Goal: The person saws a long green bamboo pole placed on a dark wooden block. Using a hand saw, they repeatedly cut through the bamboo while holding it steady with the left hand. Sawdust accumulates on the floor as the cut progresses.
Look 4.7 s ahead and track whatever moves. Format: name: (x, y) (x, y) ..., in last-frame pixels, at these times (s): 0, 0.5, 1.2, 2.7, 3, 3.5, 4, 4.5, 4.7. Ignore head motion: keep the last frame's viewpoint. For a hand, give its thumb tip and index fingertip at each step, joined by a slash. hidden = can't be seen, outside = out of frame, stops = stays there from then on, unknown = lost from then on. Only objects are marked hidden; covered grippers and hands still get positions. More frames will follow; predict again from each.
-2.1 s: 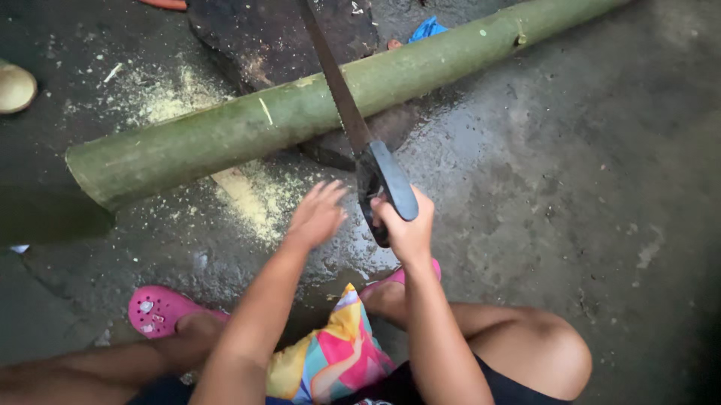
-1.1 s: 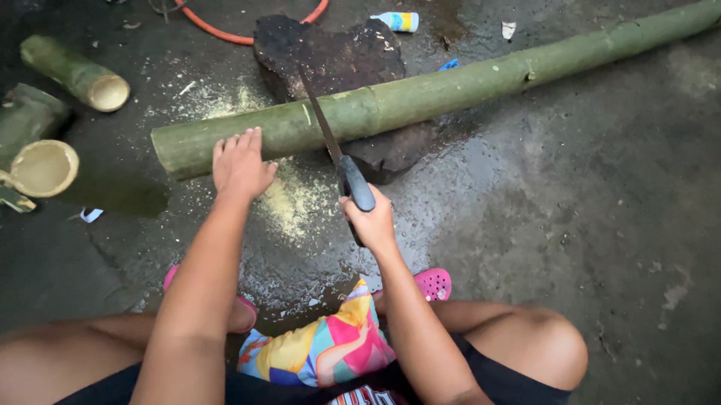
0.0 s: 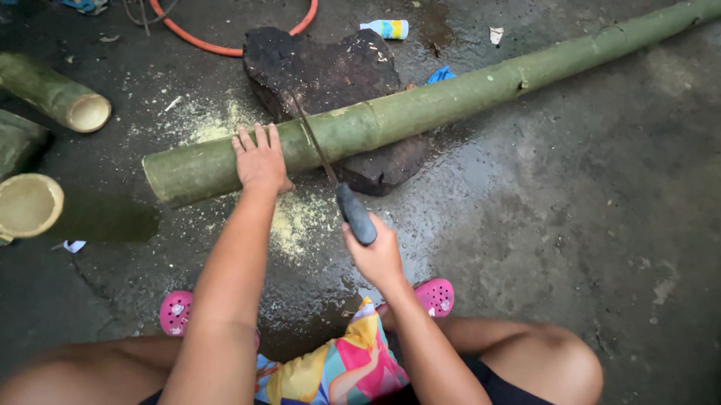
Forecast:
hand saw with grey handle: (330, 172) (324, 179) (327, 193) (325, 180) (325, 176) (316, 158) (300, 111) (329, 189) (325, 186)
long green bamboo pole: (416, 110) (403, 102) (404, 105) stops
right hand: (343, 227)/(350, 225) (341, 240)/(345, 235) (343, 262)/(348, 257) (338, 244)/(342, 237) (340, 238)/(346, 232) (329, 215)/(335, 211) (318, 167)/(324, 166) (347, 261)/(349, 256) (341, 251)/(344, 245)

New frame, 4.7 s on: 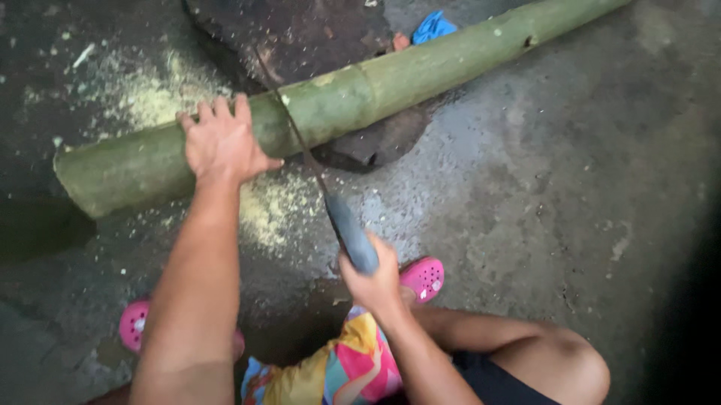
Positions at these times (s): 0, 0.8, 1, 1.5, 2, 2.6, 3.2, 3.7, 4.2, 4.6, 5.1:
hand saw with grey handle: (315, 174) (318, 164) (277, 72) (326, 183) (280, 81) (287, 102) (323, 174) (279, 88) (316, 162) (271, 73) (320, 165)
long green bamboo pole: (410, 75) (416, 80) (417, 71) (422, 76) (415, 72) (414, 76) (419, 72) (412, 69) (401, 70) (401, 58) (410, 63)
left hand: (279, 165)/(235, 90) (283, 165)/(238, 91) (283, 165)/(236, 89) (284, 166)/(238, 90) (283, 165)/(238, 90) (284, 164)/(239, 89) (283, 166)/(239, 90) (280, 163)/(235, 88) (280, 159)/(234, 83) (275, 158)/(232, 81) (276, 152)/(231, 73)
right hand: (341, 251)/(344, 244) (342, 240)/(347, 227) (300, 142)/(306, 135) (354, 275)/(356, 268) (308, 154)/(313, 151) (308, 172)/(314, 164) (350, 256)/(353, 252) (305, 166)/(309, 158) (342, 232)/(348, 232) (301, 148)/(308, 150) (345, 236)/(347, 234)

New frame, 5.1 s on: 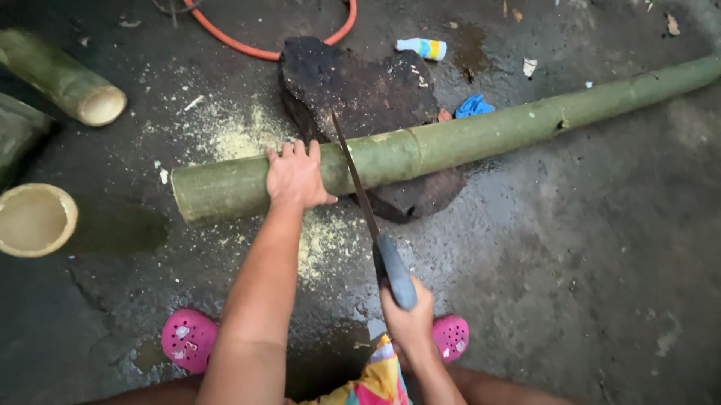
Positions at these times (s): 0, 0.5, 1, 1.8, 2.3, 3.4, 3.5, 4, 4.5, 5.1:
hand saw with grey handle: (370, 217) (367, 174) (426, 193) (396, 194) (404, 195) (375, 204) (374, 207) (376, 228) (347, 153) (350, 160)
long green bamboo pole: (456, 142) (460, 148) (476, 158) (483, 155) (480, 154) (482, 154) (478, 153) (470, 144) stops
left hand: (334, 203)/(309, 139) (337, 205)/(310, 142) (381, 247)/(392, 206) (326, 215)/(295, 148) (325, 216)/(295, 147) (325, 220)/(304, 142) (327, 216)/(306, 140) (329, 204)/(305, 140) (329, 208)/(304, 142) (331, 210)/(306, 144)
right hand: (384, 283)/(386, 282) (392, 235)/(395, 235) (444, 257)/(445, 262) (408, 259)/(410, 258) (407, 254)/(409, 256) (387, 269)/(389, 263) (384, 272)/(387, 266) (391, 304)/(394, 302) (356, 214)/(361, 211) (361, 216)/(366, 208)

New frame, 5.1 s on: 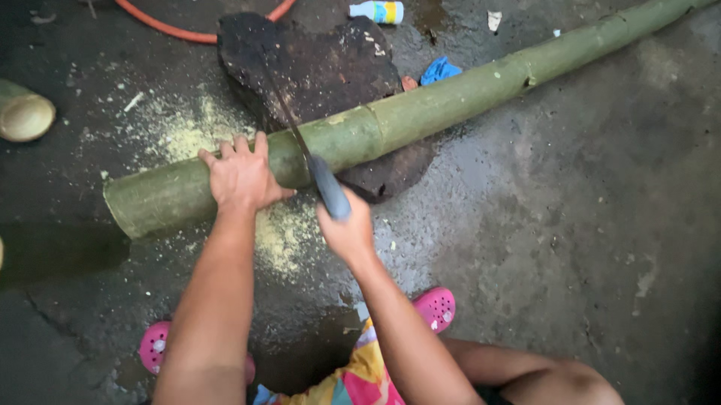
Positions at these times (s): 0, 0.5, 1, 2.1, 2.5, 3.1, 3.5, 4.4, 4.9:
hand saw with grey handle: (302, 144) (315, 179) (297, 129) (296, 132) (327, 197) (313, 170) (322, 194) (346, 177) (367, 180)
right hand: (321, 203)/(326, 193) (337, 247)/(342, 239) (317, 193)/(323, 187) (317, 194)/(322, 190) (348, 272)/(350, 268) (331, 237)/(338, 227) (345, 267)/(350, 265) (360, 239)/(365, 236) (380, 242)/(384, 246)

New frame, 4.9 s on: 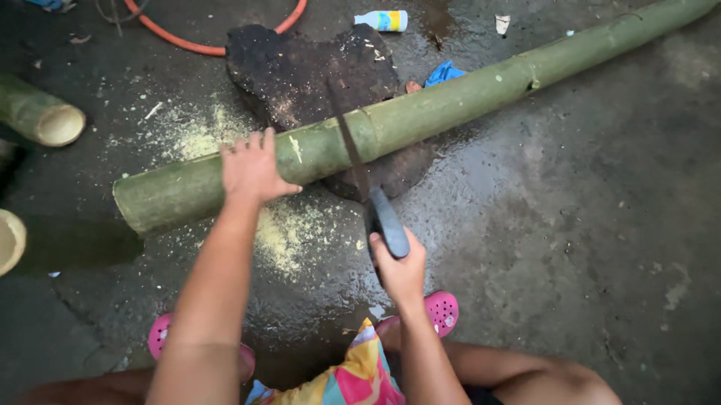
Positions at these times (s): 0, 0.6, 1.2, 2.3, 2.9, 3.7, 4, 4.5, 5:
hand saw with grey handle: (360, 177) (347, 172) (327, 175) (326, 189) (329, 208) (320, 206) (298, 153) (329, 216) (293, 143)
long green bamboo pole: (412, 118) (415, 111) (417, 97) (414, 101) (415, 112) (411, 113) stops
left hand: (301, 194)/(267, 127) (283, 200)/(256, 135) (285, 179)/(254, 116) (279, 188)/(251, 121) (281, 194)/(257, 128) stops
right hand: (373, 237)/(378, 242) (360, 237)/(366, 236) (347, 239)/(353, 231) (347, 260)/(353, 255) (349, 283)/(353, 275) (342, 284)/(346, 280) (311, 212)/(318, 205) (348, 289)/(353, 285) (306, 203)/(315, 194)

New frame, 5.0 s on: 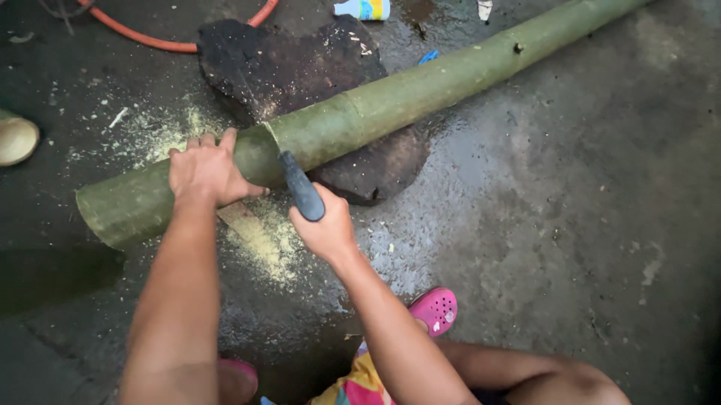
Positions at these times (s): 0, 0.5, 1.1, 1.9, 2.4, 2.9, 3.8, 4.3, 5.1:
hand saw with grey handle: (275, 142) (322, 216) (311, 200) (326, 223) (275, 131) (306, 183) (280, 134) (316, 206) (285, 140)
right hand: (293, 205)/(302, 195) (346, 290)/(351, 284) (335, 271)/(340, 263) (350, 295)/(353, 286) (297, 199)/(304, 191) (331, 254)/(335, 245) (306, 197)/(310, 188) (343, 279)/(347, 274) (311, 203)/(318, 199)

